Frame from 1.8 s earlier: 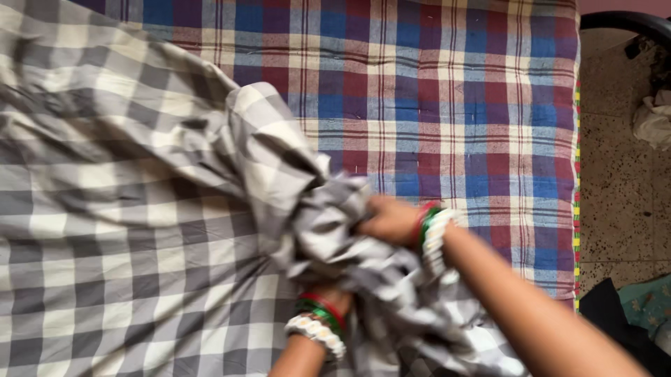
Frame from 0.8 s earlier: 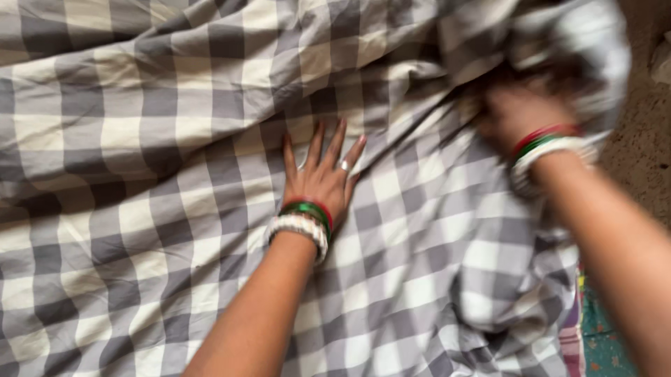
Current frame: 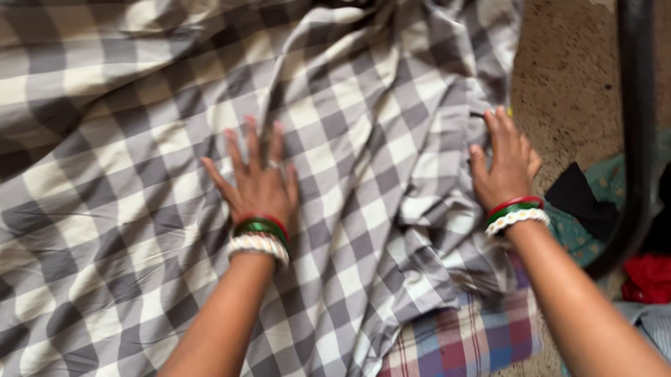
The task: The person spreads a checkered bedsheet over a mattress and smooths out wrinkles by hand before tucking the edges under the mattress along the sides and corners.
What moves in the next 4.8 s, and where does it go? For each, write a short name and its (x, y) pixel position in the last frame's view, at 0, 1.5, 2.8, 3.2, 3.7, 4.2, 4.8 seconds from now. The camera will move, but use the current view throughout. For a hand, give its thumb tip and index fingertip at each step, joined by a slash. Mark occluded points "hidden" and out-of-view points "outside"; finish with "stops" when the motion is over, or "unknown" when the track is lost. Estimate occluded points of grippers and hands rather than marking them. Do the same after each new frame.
grey and white checkered bedsheet: (252, 173) (347, 209) (273, 215) (182, 245) (35, 290) outside outside
left hand: (292, 165)/(276, 122) (416, 314)/(439, 289) (351, 294)/(345, 263) (71, 373)/(36, 346) (26, 338)/(15, 299) outside outside
right hand: (471, 150)/(490, 112) (478, 232)/(447, 221) (411, 254)/(427, 222) (382, 256)/(394, 225) (85, 325)/(54, 285) outside outside

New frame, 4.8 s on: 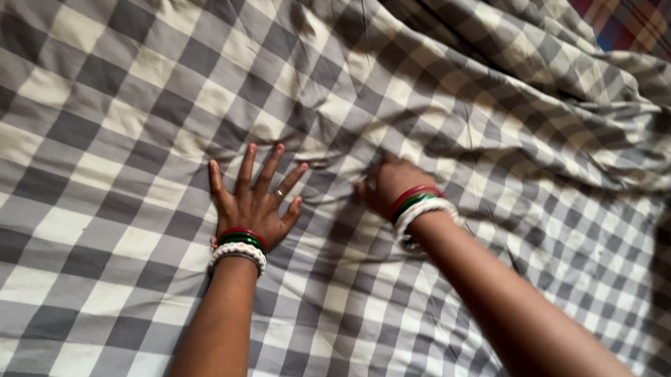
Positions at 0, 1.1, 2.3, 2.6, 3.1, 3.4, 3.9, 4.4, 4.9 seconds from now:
grey and white checkered bedsheet: (325, 188) (409, 142) (281, 66) (246, 77) (243, 80) (276, 89) (368, 107) (396, 129) (402, 127)
left hand: (297, 198)/(305, 162) (290, 132)/(260, 100) (383, 88)/(374, 41) (379, 75)/(370, 28) (363, 70)/(356, 23) (362, 73)/(356, 26) (388, 76)/(388, 32) (420, 141)/(427, 102) (424, 122)/(426, 78)
right hand: (360, 192)/(370, 164) (395, 63)/(381, 46) outside outside outside outside (538, 64)/(554, 46) (573, 60)/(641, 39) (561, 51)/(555, 66)

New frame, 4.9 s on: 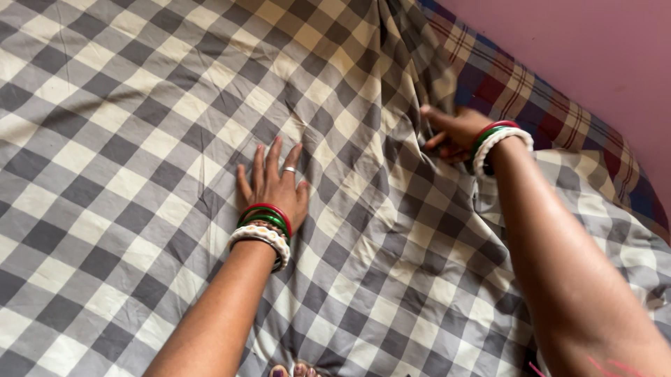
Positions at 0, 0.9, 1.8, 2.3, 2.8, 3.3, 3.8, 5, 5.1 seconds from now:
grey and white checkered bedsheet: (304, 199) (256, 181) (250, 127) (268, 112) (265, 131) (275, 145) (349, 158) (333, 154) (330, 158)
left hand: (302, 187)/(296, 146) (306, 179)/(306, 144) (259, 92)/(261, 63) (245, 54)/(212, 23) (244, 61)/(219, 25) (255, 74)/(250, 41) (370, 65)/(375, 59) (303, 38)/(312, 32) (286, 51)/(300, 53)
right hand: (426, 113)/(443, 130) (485, 54)/(491, 38) (289, 64)/(277, 39) (291, 38)/(288, 27) (292, 43)/(288, 31) (330, 66)/(322, 56) (445, 86)/(438, 78) (349, 80)/(356, 63) (352, 73)/(355, 71)

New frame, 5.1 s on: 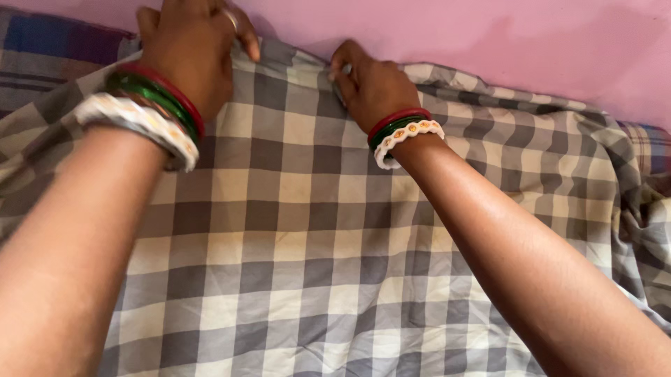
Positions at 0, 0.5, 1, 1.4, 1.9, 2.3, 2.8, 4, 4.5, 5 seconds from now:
grey and white checkered bedsheet: (325, 225) (336, 216) (353, 210) (344, 211) (342, 217) (348, 216) (354, 217) (346, 219) (345, 214) (347, 221)
left hand: (215, 59)/(243, 60) (226, 83)/(237, 65) (295, 55)/(286, 45) (289, 39)/(268, 45) (232, 37)/(209, 73) (228, 38)/(209, 80) (339, 69)/(320, 71) (329, 89)/(276, 84) (304, 70)/(259, 71) (276, 73)/(249, 73)
right hand: (336, 73)/(339, 66) (346, 101)/(346, 64) (378, 75)/(386, 72) (404, 83)/(417, 88) (466, 66)/(478, 100) (474, 101)/(483, 100) (375, 107)/(386, 70) (418, 57)/(425, 81) (417, 72)/(421, 91) (421, 76)/(428, 98)

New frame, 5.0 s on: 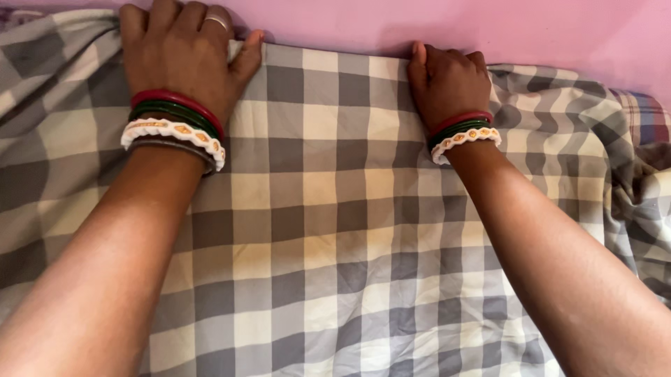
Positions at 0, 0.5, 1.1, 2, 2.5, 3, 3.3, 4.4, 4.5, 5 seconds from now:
grey and white checkered bedsheet: (335, 215) (343, 225) (386, 233) (453, 246) (454, 234) (454, 223) (453, 235) (489, 221) (478, 223) (446, 239)
left hand: (245, 46)/(212, 45) (339, 112)/(357, 60) (277, 95)/(274, 31) (491, 220)/(508, 177) (512, 180)/(532, 144) (508, 187)/(529, 152) (506, 181)/(523, 149) (520, 191)/(538, 157) (509, 177)/(530, 141) (442, 122)/(409, 57)
right hand: (417, 47)/(422, 73) (339, 147)/(345, 91) (424, 185)/(425, 136) (584, 193)/(629, 160) (662, 132)/(662, 141) (620, 159)/(618, 140) (590, 217)/(589, 194) (592, 103)/(601, 91) (571, 106)/(575, 101) (520, 122)/(524, 98)

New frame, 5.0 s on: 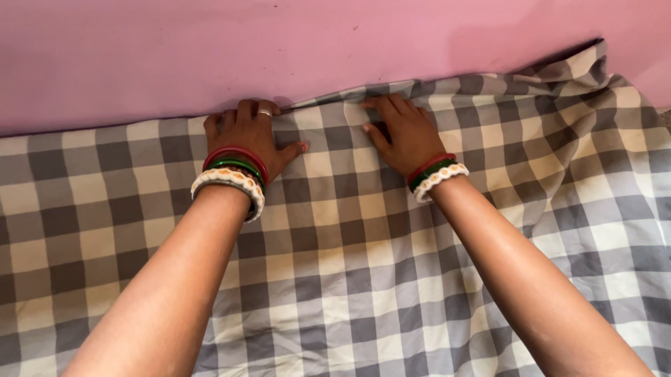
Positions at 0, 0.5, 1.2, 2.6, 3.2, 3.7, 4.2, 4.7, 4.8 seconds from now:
grey and white checkered bedsheet: (346, 236) (335, 247) (275, 261) (295, 247) (309, 247) (269, 264) (280, 286) (286, 280) (307, 277)
left hand: (303, 148)/(269, 111) (257, 139)/(231, 109) (197, 161)/(181, 138) (209, 122)/(202, 111) (237, 120)/(219, 112) (237, 134)/(231, 133) unknown
right hand: (369, 129)/(369, 109) (366, 117)/(375, 106) (278, 88)/(296, 92) (380, 81)/(399, 98) (381, 91)/(394, 102) (249, 123)/(266, 128) (272, 140)/(275, 137) (294, 196)/(284, 164) (340, 191)/(331, 157)

